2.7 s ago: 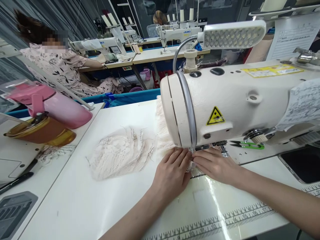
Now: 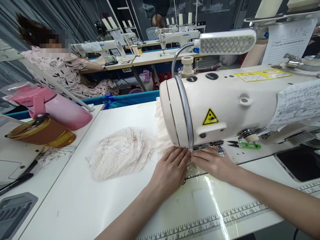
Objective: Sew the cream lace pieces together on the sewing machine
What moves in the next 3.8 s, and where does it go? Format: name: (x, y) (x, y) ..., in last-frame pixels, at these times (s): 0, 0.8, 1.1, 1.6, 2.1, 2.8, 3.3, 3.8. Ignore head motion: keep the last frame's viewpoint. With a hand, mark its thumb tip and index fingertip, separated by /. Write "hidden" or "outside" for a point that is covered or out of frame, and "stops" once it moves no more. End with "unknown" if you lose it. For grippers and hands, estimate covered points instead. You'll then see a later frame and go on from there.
cream lace piece: (182, 150) (174, 146) (171, 146) (172, 146) (169, 143) (174, 138) (178, 136) (175, 141)
left hand: (186, 163)/(192, 153) (189, 162)/(193, 152) (187, 163)/(193, 153) (186, 166)/(190, 154) (186, 164)/(189, 152) (186, 163)/(187, 150) (177, 131)/(178, 126) (129, 218)/(126, 219)
right hand: (201, 156)/(192, 159) (203, 152)/(194, 151) (202, 155)/(193, 152) (195, 162)/(191, 153) (194, 161)/(191, 149) (213, 152)/(201, 153) unknown

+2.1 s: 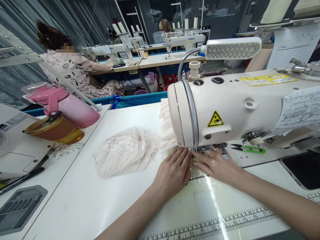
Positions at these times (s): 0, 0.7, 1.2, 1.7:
cream lace piece: (173, 144) (177, 139) (182, 137) (179, 142)
left hand: (189, 166)/(192, 154) (189, 165)/(190, 151) (181, 133)/(182, 127) (132, 216)/(129, 217)
right hand: (197, 163)/(194, 151) (216, 154)/(203, 155) unknown

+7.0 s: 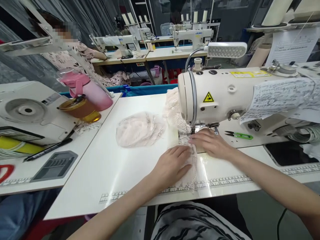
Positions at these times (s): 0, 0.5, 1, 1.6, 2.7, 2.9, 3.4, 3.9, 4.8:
cream lace piece: (186, 163) (186, 148) (185, 146) (186, 144) (185, 146) (180, 143) (181, 137) (186, 136) (188, 139)
left hand: (190, 164)/(193, 153) (193, 149)/(195, 139) (192, 145)/(194, 136) (192, 145)/(195, 135) (193, 144)/(192, 137) (189, 169)/(184, 151) (179, 148)/(179, 147) (183, 140)/(186, 145) (184, 146)/(194, 137)
right hand: (203, 141)/(190, 141) (205, 139)/(195, 141) (204, 139)/(195, 138) (203, 139)/(194, 137) (202, 141)/(194, 140) (202, 143)/(194, 144) (196, 144)/(192, 146) (197, 145)/(192, 145) (197, 141)/(193, 144)

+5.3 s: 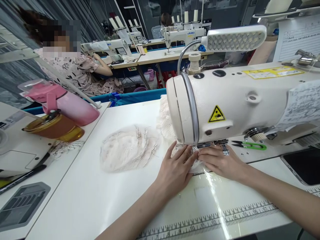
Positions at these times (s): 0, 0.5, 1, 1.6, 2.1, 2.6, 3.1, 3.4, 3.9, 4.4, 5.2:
cream lace piece: (190, 159) (188, 153) (187, 152) (186, 154) (188, 152) (187, 152) (187, 151) (187, 151) (184, 156) (185, 157) (183, 151)
left hand: (192, 167)/(198, 153) (188, 167)/(198, 155) (182, 164)/(194, 153) (192, 168)/(195, 152) (193, 168)/(197, 153) (193, 166)/(197, 151) (189, 164)/(195, 158) (186, 162)/(191, 160) (187, 168)/(190, 158) (189, 170)/(189, 174) (189, 172)/(197, 158)
right hand: (204, 158)/(199, 159) (202, 158)/(197, 158) (201, 159)/(195, 161) (202, 159)/(197, 161) (203, 157)/(198, 158) (205, 156)/(199, 154) (204, 157)/(198, 154) (202, 157)/(196, 158) (199, 165)/(195, 165) (199, 173)/(197, 174) (199, 174)/(196, 176)

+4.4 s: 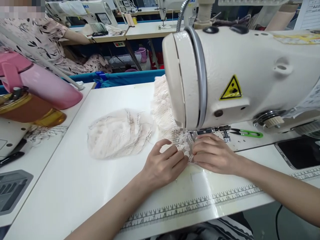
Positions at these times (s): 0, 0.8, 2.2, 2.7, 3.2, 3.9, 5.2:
cream lace piece: (182, 144) (179, 138) (188, 148) (189, 145) (188, 143) (177, 133) (172, 128)
left hand: (186, 156)/(186, 160) (185, 159)/(194, 145) (185, 155)/(193, 139) (186, 155)/(194, 140) (190, 155)/(196, 140) (184, 150)/(188, 145) (191, 152)/(193, 140)
right hand: (195, 160)/(194, 161) (196, 160)/(192, 163) (198, 154)/(194, 160) (202, 148)/(197, 152) (202, 145)/(199, 145) (196, 148)/(191, 151) (201, 136)/(194, 139)

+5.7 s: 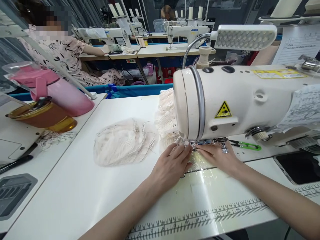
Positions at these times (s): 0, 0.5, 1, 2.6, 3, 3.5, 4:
cream lace piece: (173, 140) (170, 137) (167, 135) (169, 132) (169, 132) (169, 132) hidden
cream lace piece: hidden hidden (123, 141) (118, 147) (121, 144) (123, 170) outside
left hand: (192, 161)/(192, 150) (191, 158)/(191, 147) (192, 159)/(190, 146) (130, 140)/(126, 140) (119, 137)/(118, 136) unknown
right hand: (202, 148)/(196, 146) (199, 154)/(194, 148) (198, 155)/(193, 147) (204, 148)/(203, 142) (204, 149)/(202, 141) (204, 148)/(201, 140) (205, 144)/(203, 140)

